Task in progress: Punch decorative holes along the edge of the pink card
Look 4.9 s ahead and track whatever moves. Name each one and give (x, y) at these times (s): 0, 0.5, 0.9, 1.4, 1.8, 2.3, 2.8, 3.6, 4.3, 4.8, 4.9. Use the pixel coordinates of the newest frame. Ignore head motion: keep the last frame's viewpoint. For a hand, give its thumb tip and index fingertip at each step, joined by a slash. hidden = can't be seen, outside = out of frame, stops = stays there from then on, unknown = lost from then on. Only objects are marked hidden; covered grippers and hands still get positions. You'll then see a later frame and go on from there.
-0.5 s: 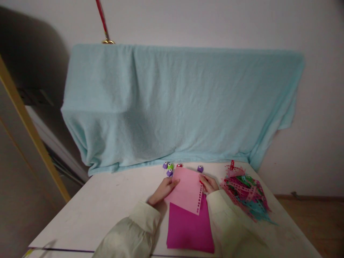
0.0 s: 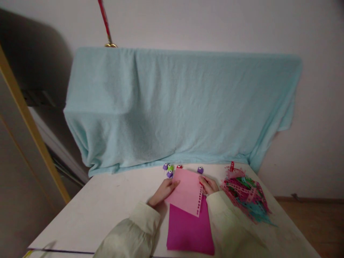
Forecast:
red craft punch: (202, 185) (204, 183) (205, 182) (205, 182) (209, 180) (208, 181) (208, 183) stops
left hand: (179, 181)/(180, 188) (179, 181)/(179, 189) (179, 181)/(179, 189) (179, 181)/(179, 189) (178, 179)/(180, 187) (178, 179)/(178, 187) (178, 179)/(179, 187) (178, 179)/(179, 187) (178, 179)/(180, 186) (177, 178)/(180, 185) (177, 177)/(180, 181)

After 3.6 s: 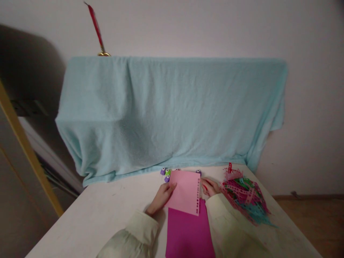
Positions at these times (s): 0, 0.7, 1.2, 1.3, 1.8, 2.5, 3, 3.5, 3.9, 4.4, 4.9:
light pink card: (184, 191) (184, 191) (184, 191) (184, 190) (183, 198) (182, 200) (184, 200) (183, 198) (184, 200) stops
red craft punch: (206, 188) (205, 188) (205, 187) (206, 187) (199, 189) (197, 190) (199, 189) (201, 189) (199, 190) (198, 192) (204, 188)
left hand: (176, 184)/(177, 192) (176, 184)/(178, 191) (175, 183)/(178, 189) (175, 182)/(178, 186) (184, 193)/(187, 180) (186, 199)/(189, 194) (186, 200)/(190, 196) (183, 197)/(188, 187) (183, 197)/(189, 192) stops

